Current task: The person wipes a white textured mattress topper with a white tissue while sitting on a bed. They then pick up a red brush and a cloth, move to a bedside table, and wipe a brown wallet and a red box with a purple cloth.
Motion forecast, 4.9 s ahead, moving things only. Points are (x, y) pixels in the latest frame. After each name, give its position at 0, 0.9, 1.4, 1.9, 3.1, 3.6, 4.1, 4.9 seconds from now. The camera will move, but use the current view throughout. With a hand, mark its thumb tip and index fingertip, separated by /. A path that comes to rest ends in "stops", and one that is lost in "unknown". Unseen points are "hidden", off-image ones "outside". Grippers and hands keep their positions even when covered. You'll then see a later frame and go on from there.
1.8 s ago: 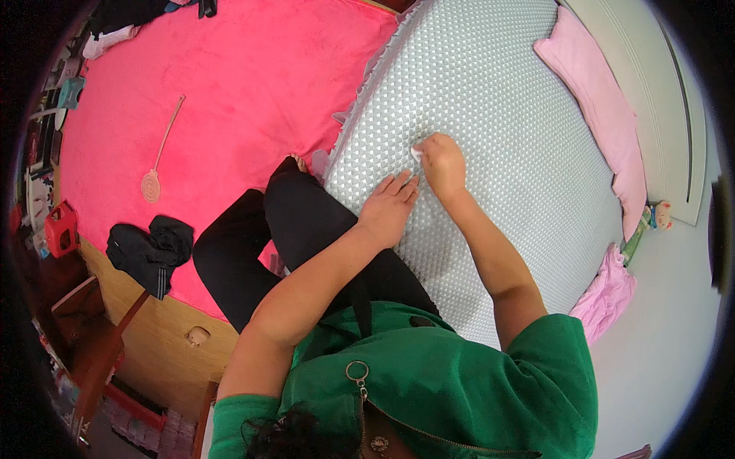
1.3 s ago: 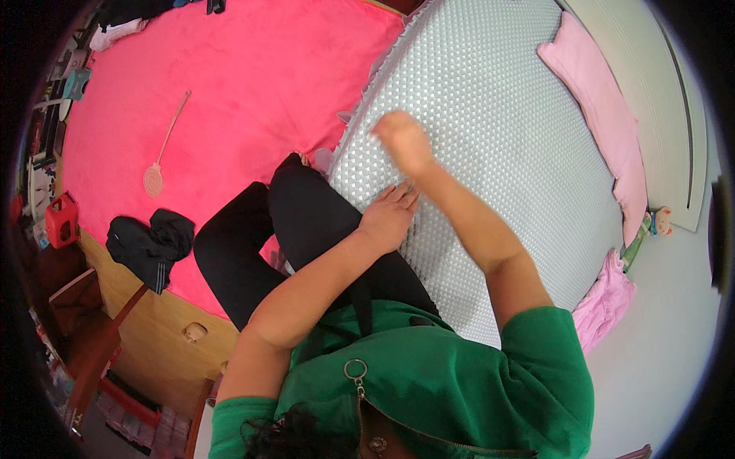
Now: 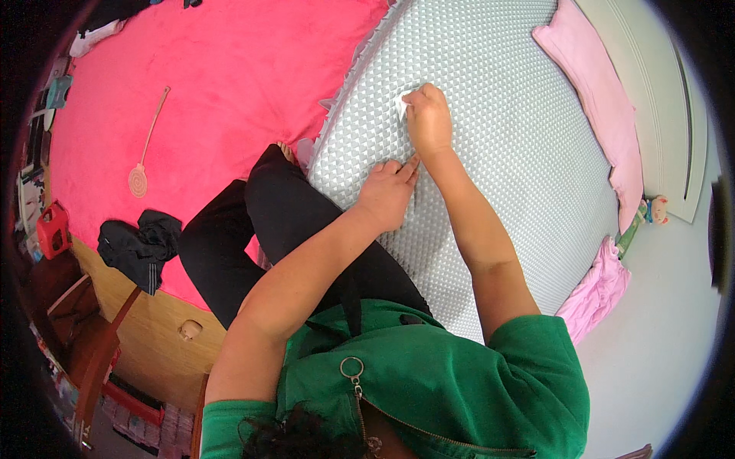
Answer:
crumpled white tissue: (402, 103) (392, 93) (395, 103) (399, 124) (412, 101) (411, 130) (410, 138) (400, 118)
right hand: (410, 108)/(409, 105) (401, 98)/(402, 97) (406, 109)/(405, 108) (408, 125)/(406, 121) (420, 101)/(421, 101) (419, 129)/(419, 129) (415, 140)/(416, 141) (406, 122)/(406, 120)

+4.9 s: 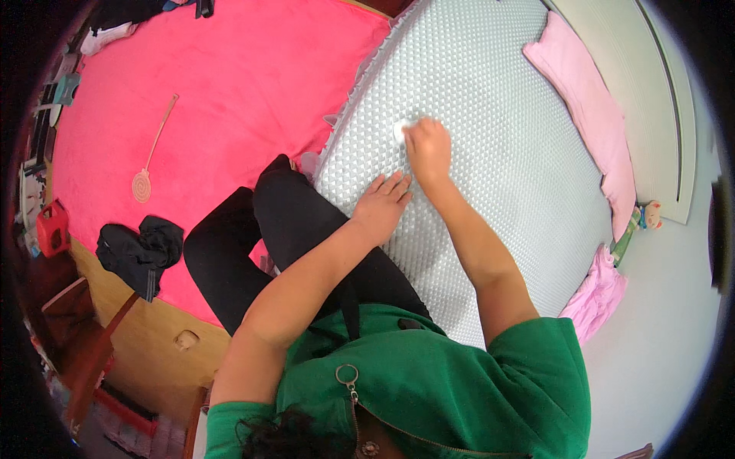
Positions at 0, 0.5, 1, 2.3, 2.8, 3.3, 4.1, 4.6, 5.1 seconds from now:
crumpled white tissue: (401, 131) (394, 141) (404, 125) (413, 142) (402, 146) (405, 141) (405, 154) (405, 143) (413, 160)
right hand: (407, 134)/(407, 133) (399, 145)/(398, 145) (412, 136)/(409, 129) (422, 149)/(419, 139) (414, 154)/(406, 144) (419, 142)/(413, 135) (417, 158)/(409, 149) (417, 145)/(414, 143) (423, 169)/(414, 157)

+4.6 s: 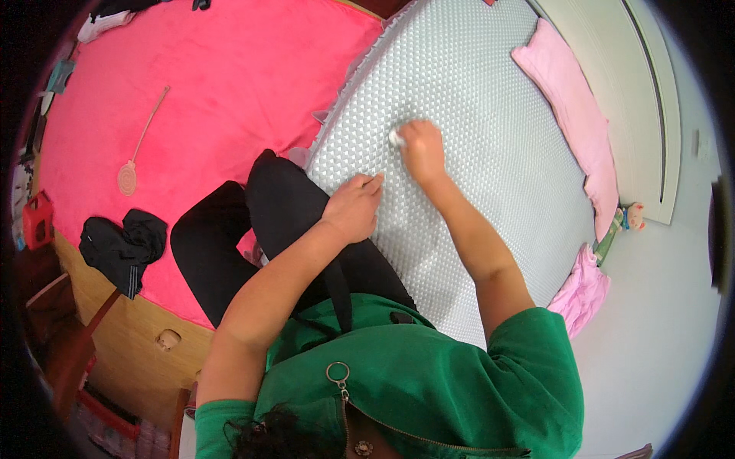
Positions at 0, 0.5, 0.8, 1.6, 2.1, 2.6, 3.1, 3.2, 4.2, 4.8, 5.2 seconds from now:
crumpled white tissue: (395, 138) (403, 154) (396, 104) (384, 159) (398, 120) (398, 137) (392, 147) (405, 114) (398, 120) (405, 122) (399, 122)
left hand: (369, 215)/(377, 190) (390, 204)/(400, 187) (383, 209)/(396, 193) (385, 209)/(398, 192) (384, 217)/(397, 191) (382, 214)/(398, 192) (382, 215)/(397, 192) (381, 214)/(397, 193) (352, 185)/(366, 162) (377, 156)/(386, 139) (375, 154)/(384, 142)
right hand: (407, 140)/(404, 137) (412, 163)/(404, 150) (406, 112)/(401, 99) (393, 162)/(388, 151) (405, 124)/(404, 120) (405, 138)/(401, 134) (400, 149)/(395, 145) (415, 118)/(411, 112) (408, 120)/(404, 116) (410, 128)/(411, 120) (408, 128)/(407, 122)

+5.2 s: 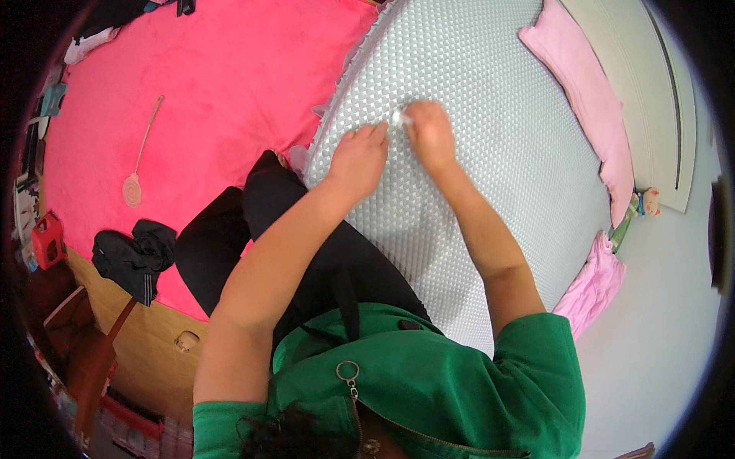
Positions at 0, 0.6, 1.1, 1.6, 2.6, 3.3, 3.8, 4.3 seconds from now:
crumpled white tissue: (400, 117) (388, 143) (398, 123) (409, 101) (381, 146) (450, 115) (403, 113) (389, 143)
left hand: (375, 155)/(385, 139) (366, 162)/(377, 143) (370, 175)/(380, 154) (379, 194)/(388, 172) (384, 209)/(392, 189) (382, 208)/(393, 185) (376, 208)/(387, 185) (374, 209)/(386, 184)
right hand: (410, 123)/(408, 118) (396, 148)/(391, 142) (410, 124)/(407, 117) (414, 109)/(412, 96) (393, 141)/(389, 132) (447, 116)/(453, 102) (407, 117)/(406, 111) (396, 138)/(392, 134)

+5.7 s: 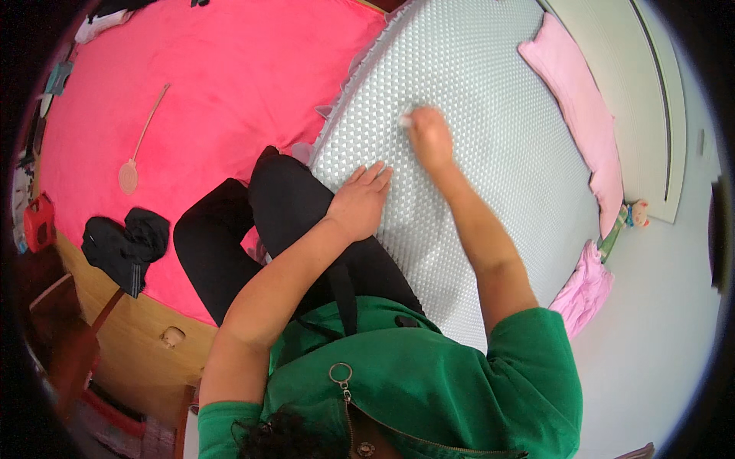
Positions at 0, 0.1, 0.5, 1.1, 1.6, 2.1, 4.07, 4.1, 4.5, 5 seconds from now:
crumpled white tissue: (405, 120) (433, 84) (392, 100) (404, 156) (418, 174) (383, 176) (329, 361) (324, 355) (319, 316) (333, 307)
left hand: (374, 201)/(386, 182) (375, 205)/(386, 182) (377, 211)/(384, 197) (362, 219)/(373, 206) (358, 116)/(370, 110) (393, 84)/(409, 68) (460, 102)/(479, 92) (461, 102)/(480, 93) (451, 82)/(467, 74) (301, 300)/(292, 306)
right hand: (413, 124)/(409, 118) (433, 93)/(430, 84) (400, 104)/(394, 102) (407, 143)/(401, 152) (422, 153)/(418, 167) (394, 154)/(382, 168) (344, 363)/(338, 357) (341, 358)/(333, 350) (341, 315)/(324, 312) (352, 311)/(342, 304)

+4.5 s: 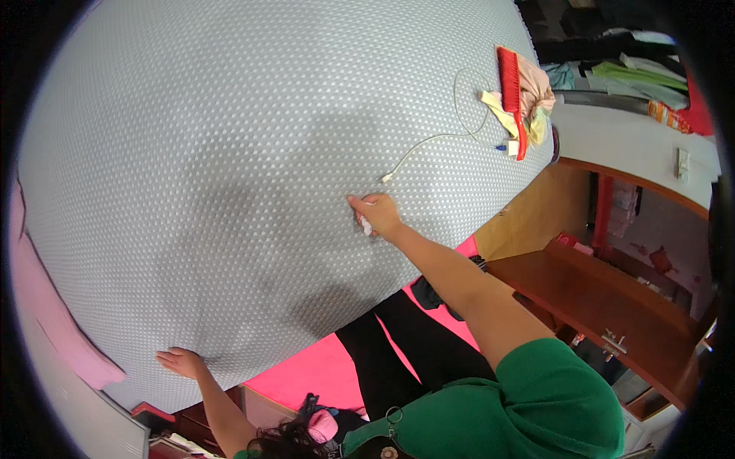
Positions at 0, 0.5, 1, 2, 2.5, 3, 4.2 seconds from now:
crumpled white tissue: (366, 224) (348, 225) hidden hidden hidden hidden hidden
red hand brush: (512, 96) (512, 96) (505, 94) (450, 221) (362, 308) (270, 310) (268, 309)
peach and yellow cloth: (532, 101) (532, 101) (532, 101) (538, 82) (421, 181) (374, 101) (345, 207)
left hand: (175, 347)/(162, 350) (367, 242)/(379, 245) (417, 242)/(417, 240) (458, 237)/(451, 231) (375, 286)/(378, 277) (282, 284)/(301, 286) (276, 286)/(295, 288)
right hand: (348, 198)/(360, 219) (333, 207)/(336, 219) (509, 149)/(510, 141) (542, 96)/(549, 88) (447, 171)/(439, 152) (422, 97)/(410, 64) (386, 206)/(372, 206)

